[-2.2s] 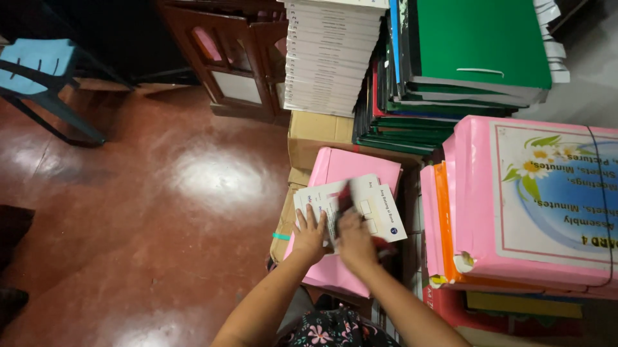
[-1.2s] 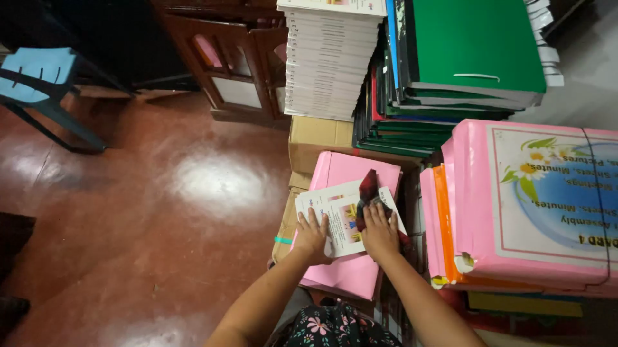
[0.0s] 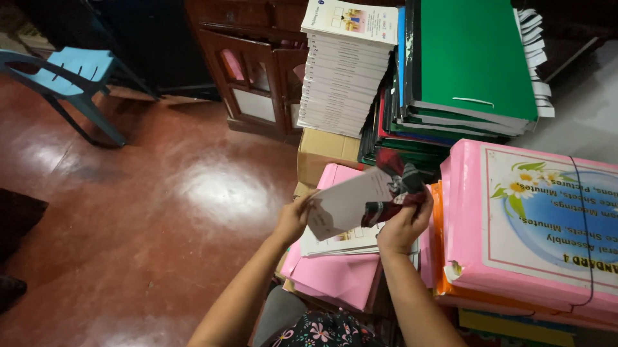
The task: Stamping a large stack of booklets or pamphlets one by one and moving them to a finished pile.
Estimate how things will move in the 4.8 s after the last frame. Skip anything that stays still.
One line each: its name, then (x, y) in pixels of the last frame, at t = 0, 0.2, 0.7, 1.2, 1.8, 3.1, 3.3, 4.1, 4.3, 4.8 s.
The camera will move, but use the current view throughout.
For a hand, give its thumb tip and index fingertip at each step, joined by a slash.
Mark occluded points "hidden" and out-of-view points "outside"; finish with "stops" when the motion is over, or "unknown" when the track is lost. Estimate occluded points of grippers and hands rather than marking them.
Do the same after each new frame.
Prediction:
dark red plaid cloth: (397, 188) (376, 199) (347, 209) (321, 222) (318, 226) (343, 230) stops
white booklet with classroom picture: (350, 204) (347, 204) (343, 218) (349, 211) (349, 214) (344, 197) (344, 194) (331, 197) (328, 199) (310, 155)
left hand: (313, 204)/(318, 191) (319, 212)/(316, 206) (315, 229)/(316, 214) (315, 231)/(312, 217) (313, 229)/(315, 219) (305, 211)/(320, 213) (301, 214)/(313, 206) (301, 188)/(298, 177) (298, 185)/(295, 170) (277, 162)/(271, 155)
right hand: (412, 196)/(418, 182) (386, 208)/(387, 185) (348, 228)/(347, 206) (325, 235)/(320, 215) (317, 232)/(315, 219) (379, 204)/(373, 206) (376, 205)/(372, 203) (353, 181)/(356, 171) (349, 174)/(354, 164) (355, 178)/(360, 167)

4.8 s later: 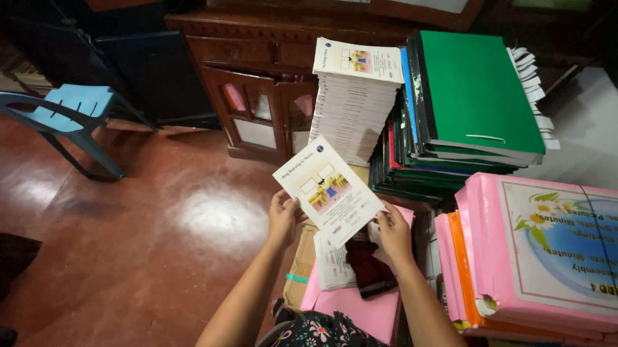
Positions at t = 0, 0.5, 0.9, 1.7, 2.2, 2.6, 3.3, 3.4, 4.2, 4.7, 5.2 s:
white booklet with classroom picture: (328, 191) (322, 170) (344, 154) (349, 106) (347, 85) (348, 76) (347, 63) stops
left hand: (295, 199)/(288, 191) (299, 190)/(288, 186) (288, 166)/(283, 156) (294, 114)/(289, 106) (300, 86)/(295, 80) (302, 75)/(296, 73) (306, 82)/(299, 60) (307, 84)/(300, 60) (312, 86)/(301, 56) (318, 130)/(298, 106) (330, 207)/(316, 183)
right hand: (377, 212)/(380, 201) (354, 200)/(370, 185) (375, 180)/(392, 164) (382, 125)/(399, 110) (384, 95)/(398, 88) (379, 90)/(399, 85) (369, 87)/(397, 72) (369, 89)/(397, 73) (369, 94)/(397, 75) (361, 129)/(385, 106) (351, 206)/(355, 183)

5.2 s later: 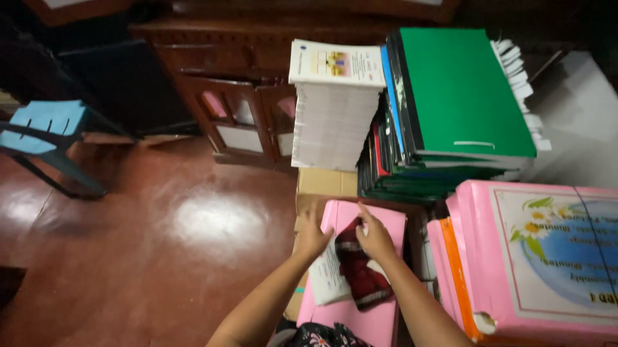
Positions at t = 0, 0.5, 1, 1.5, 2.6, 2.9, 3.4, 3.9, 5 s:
dark red plaid cloth: (359, 268) (358, 253) (354, 271) (352, 269) (392, 269) (392, 269) (394, 272) (389, 272) (360, 278)
white booklet with classroom picture: (333, 272) (345, 268) (351, 269) (354, 270) (352, 267) (351, 266) (354, 270) (358, 270) (347, 245)
left hand: (333, 229)/(316, 204) (339, 304)/(327, 263) (341, 306)/(330, 266) (342, 309)/(330, 268) (348, 325)/(344, 283) (349, 319)/(349, 290) (336, 298)/(333, 268) (335, 277)/(332, 262) (340, 286)/(338, 280)
right hand: (357, 230)/(358, 204) (355, 283)/(350, 261) (358, 285)/(352, 282) (356, 280)/(358, 272) (391, 303)/(385, 278) (389, 300)/(384, 277) (388, 300)/(385, 277) (387, 298)/(379, 277) (356, 291)/(354, 270)

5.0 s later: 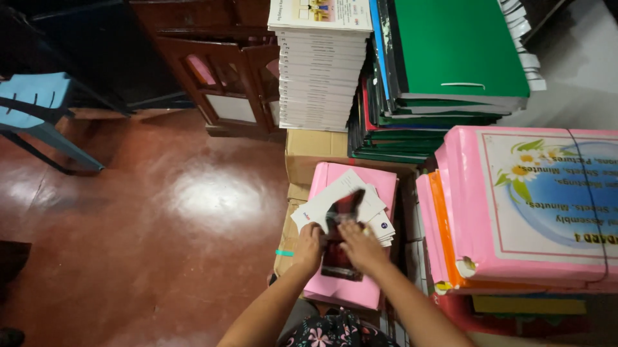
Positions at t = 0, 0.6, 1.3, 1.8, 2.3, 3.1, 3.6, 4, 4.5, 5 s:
dark red plaid cloth: (342, 229) (344, 199) (360, 196) (376, 209) (366, 226) (354, 218) stops
white booklet with classroom picture: (335, 205) (332, 214) (336, 211) (342, 206) (338, 208) (301, 159) (303, 174) (301, 145) (311, 106) (313, 49)
left hand: (325, 241)/(322, 235) (327, 251)/(308, 210) (327, 251)/(310, 206) (339, 251)/(327, 215) (340, 240)/(346, 217) (286, 190)/(281, 177) (257, 172)/(248, 165) (250, 155)/(247, 148) (258, 122)/(253, 112) (264, 76)/(252, 52)
right hand: (340, 244)/(338, 224) (341, 216)/(339, 198) (352, 212)/(354, 195) (371, 231)/(370, 213) (365, 244)/(365, 227) (336, 200)/(333, 195) (347, 184)/(358, 169) (344, 157)/(353, 140) (346, 129)/(362, 102) (351, 74)/(368, 48)

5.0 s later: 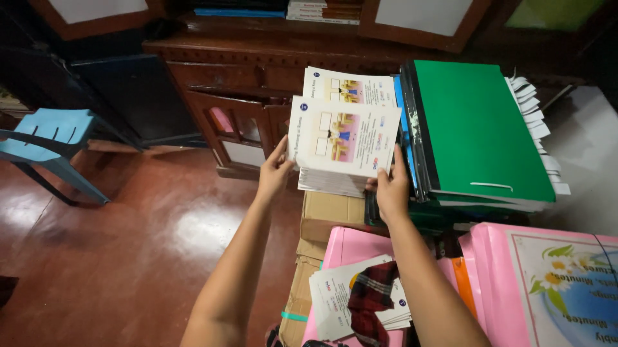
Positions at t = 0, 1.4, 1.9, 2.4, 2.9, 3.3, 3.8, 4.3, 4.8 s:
dark red plaid cloth: (373, 301) (373, 301) (373, 301) (373, 301) (365, 297) (371, 310) (366, 320) (345, 301) (353, 299)
white booklet with classroom picture: (343, 137) (346, 91) (346, 91) (343, 109) stops
white booklet with yellow portrait: (348, 294) (348, 294) (348, 294) (348, 294) (348, 294) (347, 284) (354, 286) stops
left hand: (294, 162)/(284, 138) (301, 123)/(295, 96) (303, 130)/(291, 99) (306, 192)/(287, 167) (321, 270)/(311, 240) (337, 339)/(333, 295) (339, 342)/(327, 293) (340, 323)/(329, 288) (335, 316)/(330, 289)
right hand: (382, 170)/(400, 148) (373, 131)/(399, 115) (373, 139)/(403, 115) (371, 221)/(385, 193) (352, 299)/(362, 273) (365, 311)/(371, 285) (362, 337)/(362, 308) (345, 323)/(337, 290) (344, 319)/(351, 290)

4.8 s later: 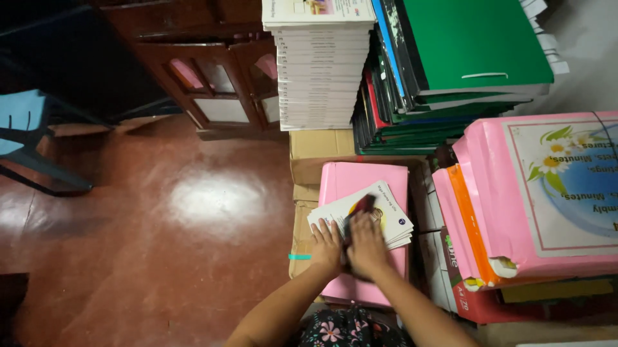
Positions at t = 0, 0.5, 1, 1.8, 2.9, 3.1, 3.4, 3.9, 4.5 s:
dark red plaid cloth: (357, 227) (375, 226) (366, 238) (375, 230) (360, 198) (353, 191) (336, 185) (359, 217) (371, 220)
white booklet with yellow portrait: (357, 218) (357, 214) (356, 224) (354, 218) (339, 204) (339, 203) (341, 205) (345, 198) (312, 233)
left hand: (341, 245)/(333, 221) (343, 251)/(334, 212) (326, 229)/(313, 211) (322, 204)/(313, 200) (333, 257)/(345, 247) (335, 253)/(348, 245) (333, 252)/(345, 244) (340, 247)/(340, 229) (303, 230)/(306, 216)
right hand: (351, 246)/(354, 217) (366, 241)/(369, 213) (367, 250)/(356, 226) (375, 243)/(364, 222) (359, 215)/(354, 197) (352, 212)/(346, 193) (349, 205)/(336, 188) (361, 236)/(351, 225) (376, 240)/(372, 226)

